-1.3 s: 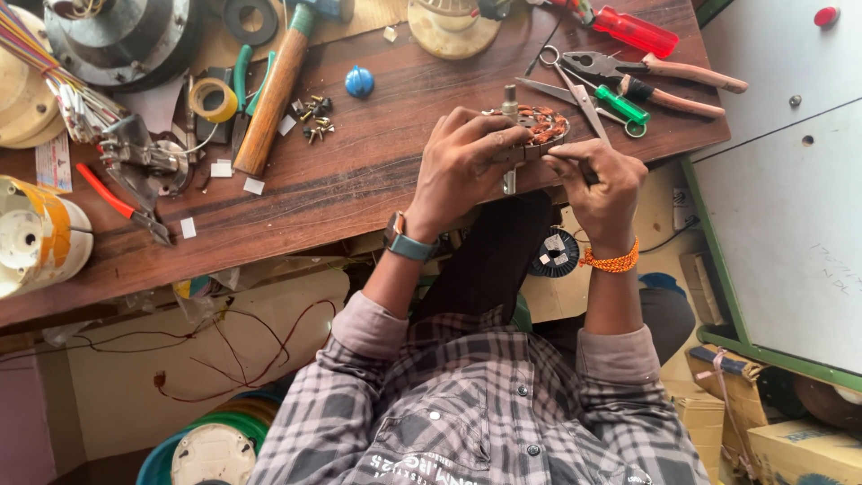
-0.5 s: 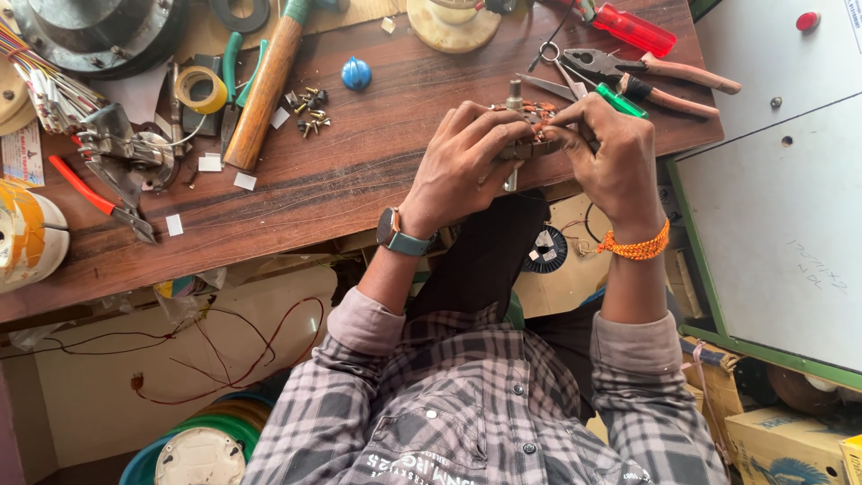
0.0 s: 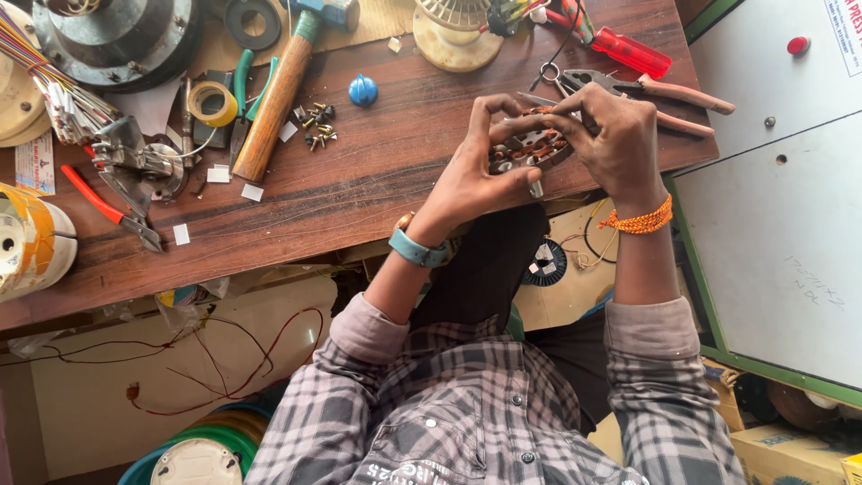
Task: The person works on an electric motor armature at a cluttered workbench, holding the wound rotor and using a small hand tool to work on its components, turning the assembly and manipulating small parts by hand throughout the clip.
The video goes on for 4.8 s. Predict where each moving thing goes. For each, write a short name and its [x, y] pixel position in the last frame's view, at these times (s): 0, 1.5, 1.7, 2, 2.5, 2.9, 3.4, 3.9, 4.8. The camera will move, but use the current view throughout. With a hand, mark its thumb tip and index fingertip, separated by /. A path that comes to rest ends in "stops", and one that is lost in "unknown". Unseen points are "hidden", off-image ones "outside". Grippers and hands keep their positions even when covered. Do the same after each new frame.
left hand: [541, 172]/[514, 109] [548, 173]/[540, 138] [540, 175]/[538, 141] [512, 180]/[522, 143] [521, 178]/[525, 141] [539, 185]/[518, 124] [538, 152]/[519, 104] [533, 160]/[530, 131] [546, 164]/[557, 131]
right hand: [543, 115]/[560, 108] [558, 177]/[562, 172] [569, 185]/[576, 184] [563, 172]/[568, 172] [545, 148]/[555, 146] [543, 116]/[556, 112] [542, 153]/[556, 154] [538, 179]/[547, 186] [605, 155]/[611, 154]

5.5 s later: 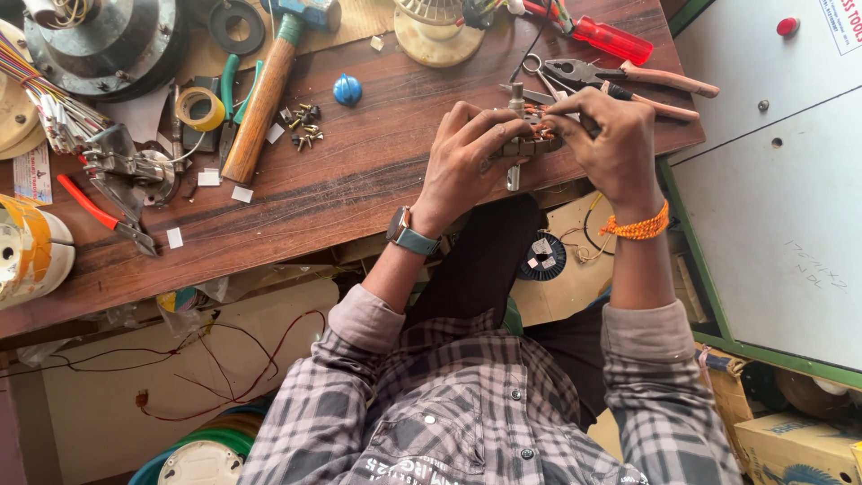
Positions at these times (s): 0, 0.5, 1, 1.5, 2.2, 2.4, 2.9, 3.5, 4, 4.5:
copper-wound motor armature with metal shaft: [517, 135] [521, 133] [528, 127] [537, 118] [531, 120] [529, 116] [512, 132] [517, 134] [520, 135] [525, 135]
left hand: [516, 161]/[526, 122] [521, 167]/[497, 68] [547, 165]/[531, 80] [539, 168]/[537, 93] [546, 165]/[532, 103] [553, 147]/[541, 90] [503, 162]/[508, 128] [518, 159]/[526, 125] [533, 162]/[511, 99] [531, 139]/[517, 85]
right hand: [546, 113]/[553, 107] [537, 106]/[550, 98] [545, 100]/[558, 96] [585, 165]/[601, 174] [570, 165]/[583, 173] [566, 170]/[577, 176] [562, 157]/[577, 160] [552, 110]/[573, 109] [533, 110]/[549, 102] [541, 99]/[558, 97]

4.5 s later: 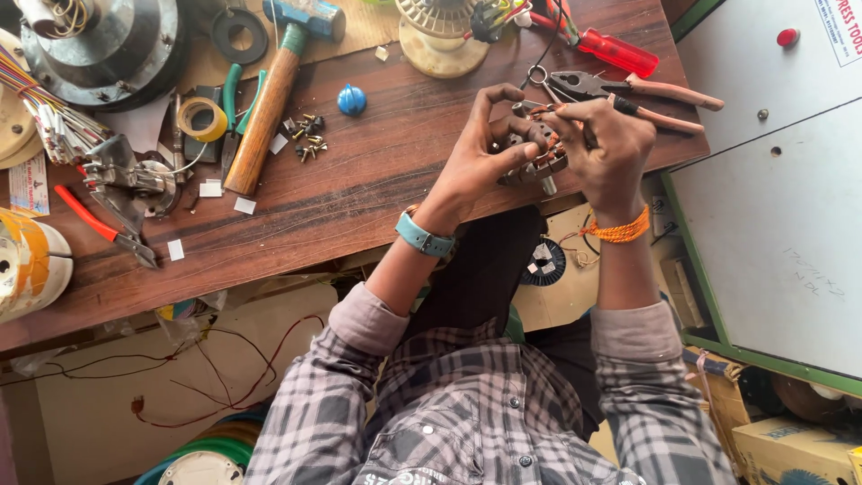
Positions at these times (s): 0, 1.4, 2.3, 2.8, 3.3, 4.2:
left hand: [535, 149]/[521, 96] [540, 181]/[546, 136] [508, 169]/[527, 134] [519, 175]/[529, 139] [540, 153]/[509, 97] [513, 150]/[497, 114]
right hand: [547, 110]/[563, 109] [546, 189]/[554, 192] [559, 137]/[578, 142] [538, 117]/[561, 113] [529, 95]/[552, 89] [514, 183]/[523, 189]

